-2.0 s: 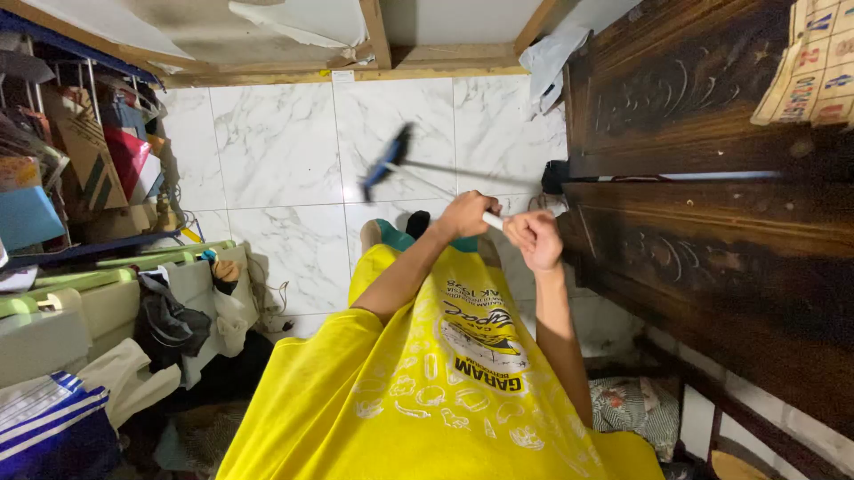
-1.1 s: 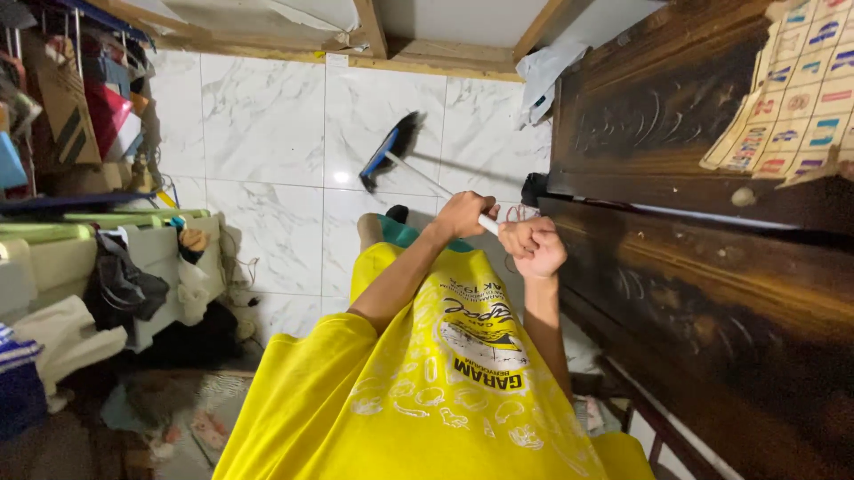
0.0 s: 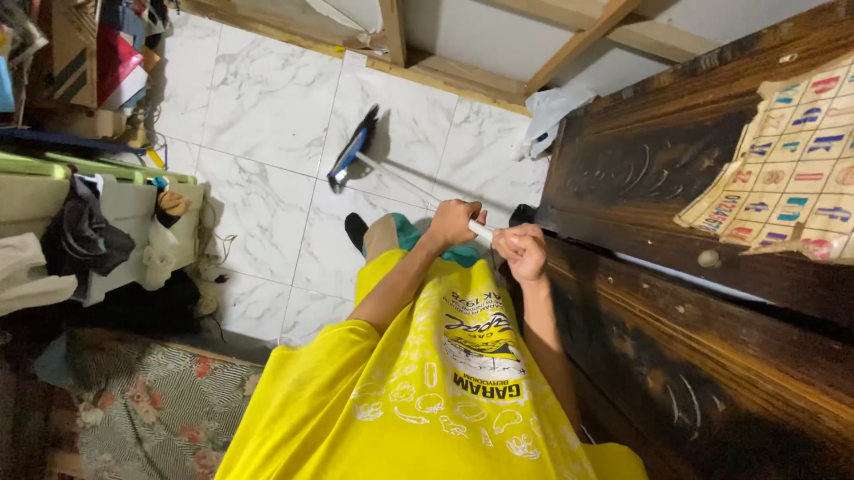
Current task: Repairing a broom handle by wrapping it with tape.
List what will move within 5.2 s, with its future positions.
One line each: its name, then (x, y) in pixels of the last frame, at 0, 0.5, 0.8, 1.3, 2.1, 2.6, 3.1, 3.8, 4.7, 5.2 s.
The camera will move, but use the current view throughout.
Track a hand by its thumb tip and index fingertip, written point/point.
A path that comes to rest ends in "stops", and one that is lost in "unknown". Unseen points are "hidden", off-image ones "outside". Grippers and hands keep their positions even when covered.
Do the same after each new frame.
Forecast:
blue-headed broom with white handle: (419, 191) (438, 198) (416, 195) (442, 198) (414, 192) (398, 206) (348, 189) (358, 196) (375, 200) (371, 201)
left hand: (485, 215)/(474, 220) (496, 231)/(490, 229) (481, 222)/(467, 225) (498, 229)/(487, 229) (466, 226)/(455, 225) (441, 244)/(436, 240) (412, 232)/(391, 222) (404, 208)/(387, 214) (404, 222)/(408, 216) (401, 221)/(401, 218)
right hand: (516, 238)/(524, 254) (517, 249)/(526, 266) (505, 237)/(513, 257) (524, 251)/(532, 269) (476, 248)/(484, 266) (434, 260)/(451, 274) (416, 243)/(427, 265) (474, 229)/(456, 256) (489, 234)/(468, 261) (503, 231)/(483, 260)

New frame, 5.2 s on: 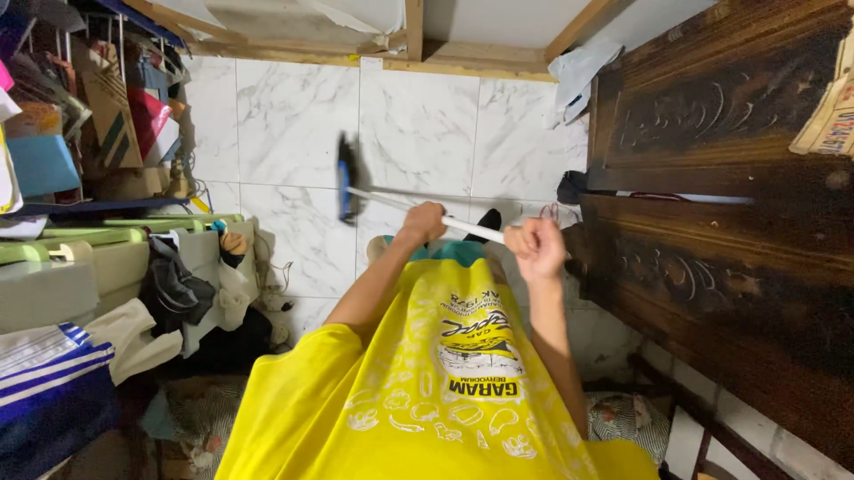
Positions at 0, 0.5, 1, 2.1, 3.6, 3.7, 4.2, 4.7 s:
blue-headed broom with white handle: (412, 211) (452, 209) (415, 210) (437, 211) (433, 204) (412, 208) (436, 218) (440, 216)
left hand: (443, 224)/(442, 221) (485, 227)/(486, 226) (453, 220)/(439, 221) (461, 216)/(450, 215) (444, 211)/(442, 203) (427, 217)/(426, 208) (444, 226)/(442, 220) (444, 221)/(448, 211)
right hand: (553, 214)/(537, 247) (568, 229)/(561, 258) (529, 232)/(522, 259) (512, 240)/(509, 247) (497, 212)/(499, 204) (484, 216)/(480, 213) (513, 233)/(514, 229) (511, 234)/(512, 232)

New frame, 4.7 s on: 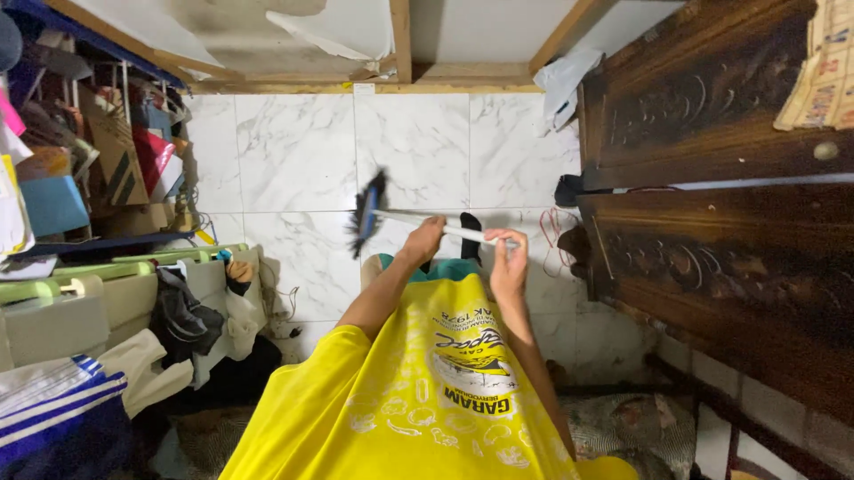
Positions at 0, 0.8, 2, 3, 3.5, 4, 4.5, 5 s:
blue-headed broom with white handle: (432, 227) (452, 221) (454, 206) (488, 210) (463, 215) (505, 206) (489, 213) (453, 218)
left hand: (439, 232)/(442, 222) (459, 234)/(465, 221) (468, 211)/(469, 202) (500, 216)/(499, 208) (477, 225)/(479, 214) (517, 214)/(514, 206) (501, 221)/(499, 212) (462, 226)/(464, 216)
right hand: (501, 238)/(502, 236) (530, 240)/(529, 235) (541, 207)/(537, 206) (566, 210)/(565, 209) (558, 218)/(551, 218) (602, 211)/(595, 213) (563, 220)/(560, 221) (543, 225)/(536, 224)

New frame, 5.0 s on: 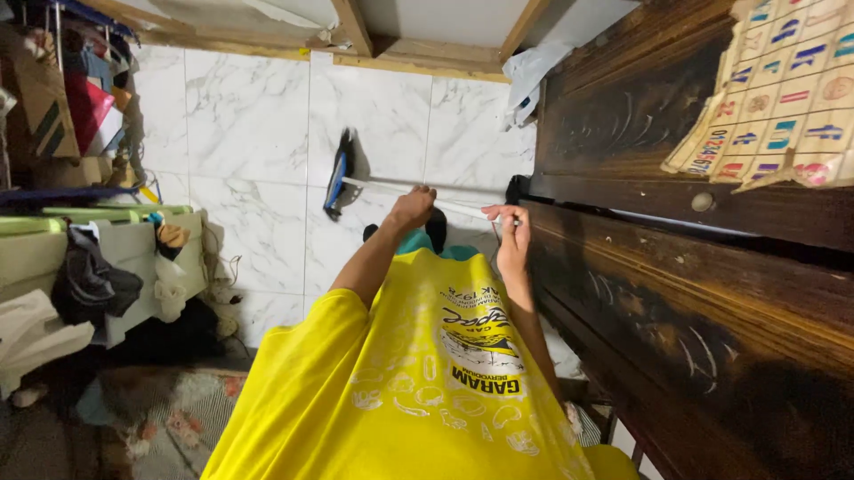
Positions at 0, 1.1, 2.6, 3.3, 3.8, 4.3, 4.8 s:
blue-headed broom with white handle: (418, 199) (430, 202) (412, 217) (434, 223) (421, 221) (460, 226) (488, 212)
left hand: (428, 208)/(431, 198) (446, 211)/(445, 197) (428, 224)/(426, 214) (443, 231)/(446, 219) (430, 229)/(430, 218) (471, 238)/(470, 229) (499, 225)/(497, 215)
right hand: (507, 216)/(501, 214) (499, 212)/(499, 214) (491, 223)/(491, 222) (510, 242)/(505, 243) (507, 243)/(503, 244) (560, 266)/(552, 264) (569, 248)/(565, 248)

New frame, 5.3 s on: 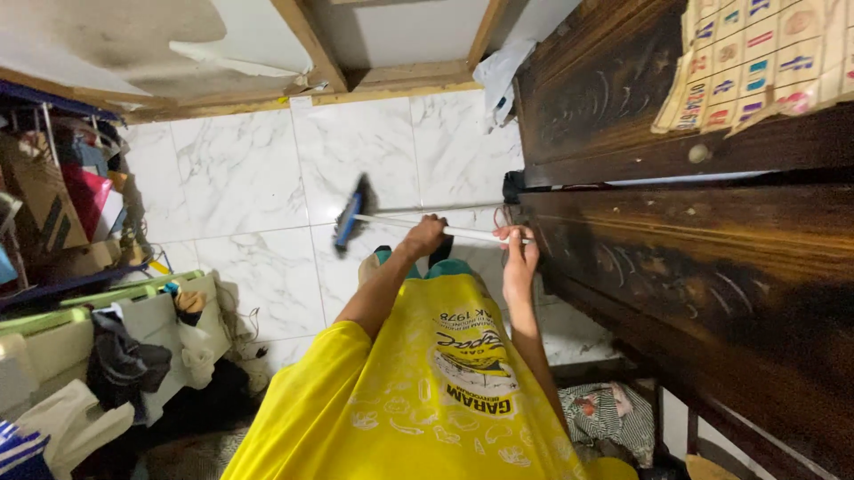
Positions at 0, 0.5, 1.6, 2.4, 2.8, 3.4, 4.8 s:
blue-headed broom with white handle: (428, 228) (433, 216) (451, 197) (456, 192) (406, 214) (398, 201) (401, 206)
left hand: (446, 237)/(443, 225) (454, 226)/(449, 214) (459, 206)/(457, 194) (464, 199)/(463, 192) (422, 220)/(420, 207) (416, 207)/(414, 200) (418, 215)/(416, 204)
right hand: (515, 230)/(507, 233) (534, 216)/(526, 221) (515, 195)/(511, 196) (521, 185)/(519, 188) (489, 198)/(484, 204) (492, 188)/(482, 194) (487, 192)/(480, 195)

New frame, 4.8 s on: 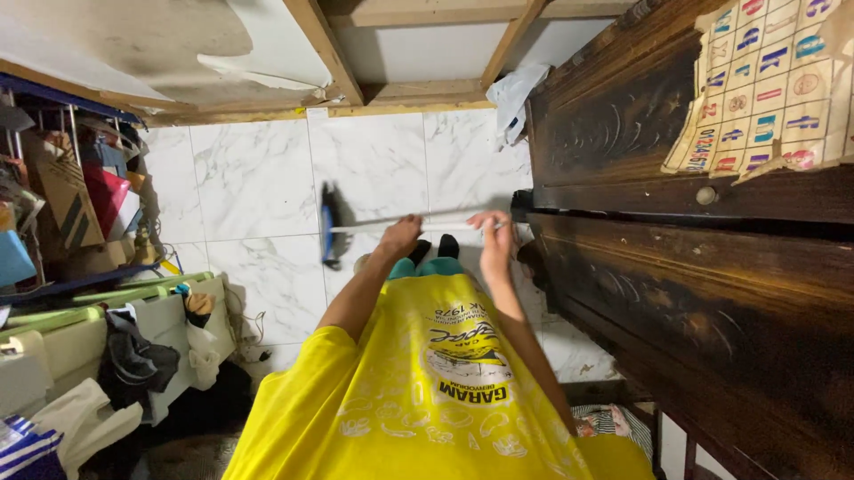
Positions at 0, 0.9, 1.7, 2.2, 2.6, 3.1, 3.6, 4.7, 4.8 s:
blue-headed broom with white handle: (404, 227) (408, 239) (434, 230) (419, 228) (453, 221) (404, 228) (382, 221) (394, 215) (385, 219)
left hand: (422, 235)/(420, 223) (417, 247)/(419, 236) (440, 243)/(442, 225) (433, 237)/(438, 223) (459, 229)/(461, 219) (415, 236)/(416, 225) (399, 224)/(398, 213) (413, 221)/(412, 213) (405, 223)/(403, 215)
right hand: (489, 220)/(482, 221) (494, 236)/(486, 239) (504, 239)/(498, 241) (510, 230)/(506, 230) (515, 226)/(520, 223) (465, 231)/(463, 231) (467, 205)/(462, 205) stops

